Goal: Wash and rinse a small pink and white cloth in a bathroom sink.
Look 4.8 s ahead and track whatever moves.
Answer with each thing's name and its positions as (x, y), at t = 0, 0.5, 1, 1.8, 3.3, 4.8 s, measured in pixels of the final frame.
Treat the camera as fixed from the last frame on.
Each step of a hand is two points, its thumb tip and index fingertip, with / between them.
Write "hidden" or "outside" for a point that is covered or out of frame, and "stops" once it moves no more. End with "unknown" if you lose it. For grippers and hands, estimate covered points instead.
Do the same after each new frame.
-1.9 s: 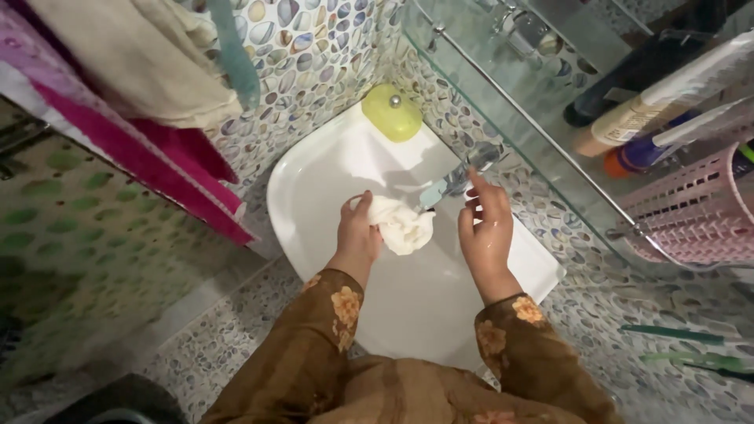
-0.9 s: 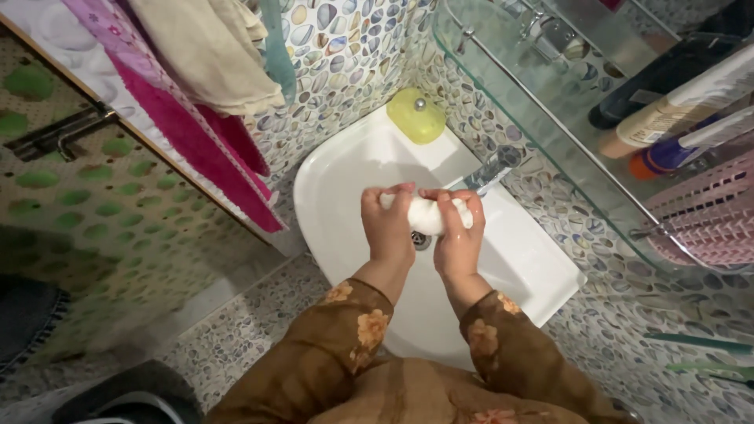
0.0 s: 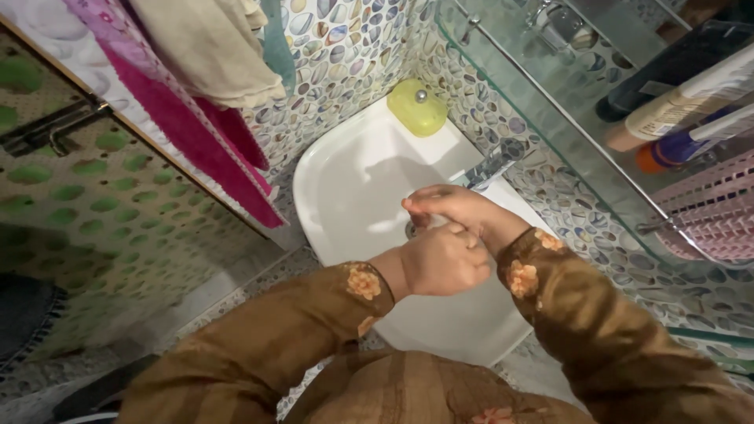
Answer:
small white cloth: (434, 225) hidden hidden (409, 215) (432, 224) (422, 230)
left hand: (471, 273)/(469, 270) (439, 277)/(436, 270) (450, 272)/(455, 276) (392, 228)/(390, 204) (438, 245)/(429, 209) (408, 233)/(423, 235)
right hand: (408, 203)/(415, 218) (386, 211)/(408, 227) (382, 212)/(396, 224) (430, 202)/(420, 197) (434, 218)/(440, 197) (434, 203)/(431, 189)

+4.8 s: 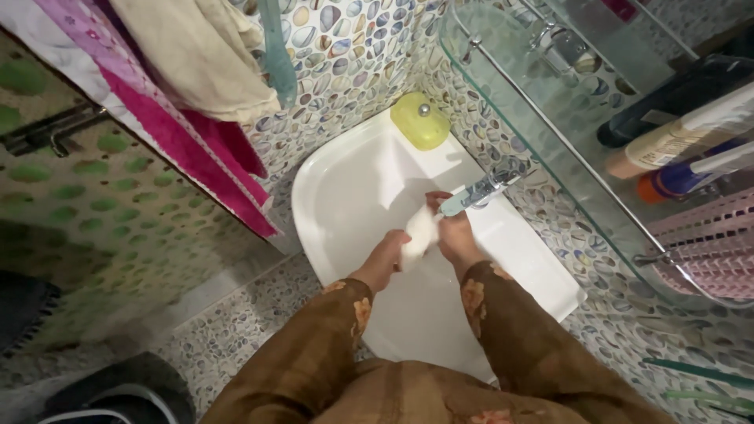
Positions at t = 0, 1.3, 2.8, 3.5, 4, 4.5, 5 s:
small white cloth: (419, 234) (410, 226) (403, 228) (415, 230) (423, 238) (420, 250) (417, 238)
left hand: (406, 237)/(421, 239) (415, 242)/(403, 218) (401, 236)/(387, 224) (421, 238)/(411, 231) (436, 263)/(414, 231) (423, 241)/(435, 249) (439, 245)/(425, 232)
right hand: (433, 208)/(431, 193) (419, 204)/(409, 205) (432, 226)/(429, 211) (435, 223)/(422, 229) (429, 223)/(432, 219) (429, 206)/(420, 204) (409, 203)/(410, 211)

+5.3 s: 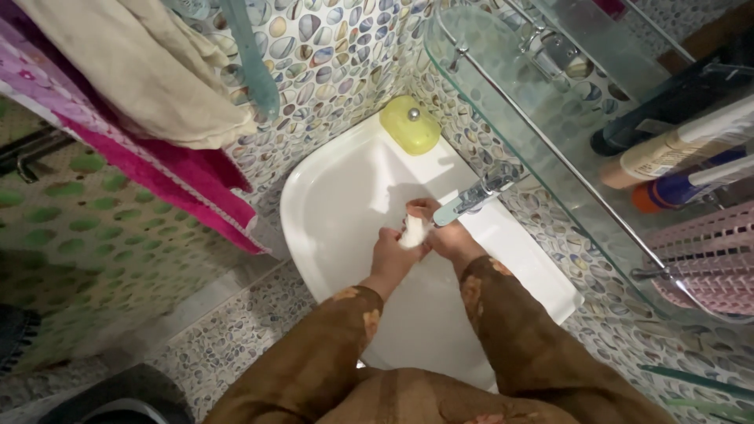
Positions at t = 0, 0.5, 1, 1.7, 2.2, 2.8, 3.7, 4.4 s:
small white cloth: (412, 232) (420, 250) (421, 240) (421, 249) (423, 249) (419, 241) (411, 251) (395, 240)
left hand: (428, 244)/(398, 234) (422, 237)/(433, 249) (442, 245)/(428, 226) (414, 251)/(430, 246) (425, 237)/(437, 252) (430, 236)/(411, 230) (425, 259)/(426, 264) (413, 242)/(388, 230)
right hand: (412, 207)/(407, 207) (431, 206)/(417, 201) (416, 194)/(416, 211) (434, 215)/(424, 212) (439, 204)/(422, 200) (413, 196)/(416, 202) (394, 211)/(385, 211) (384, 200)/(380, 202)

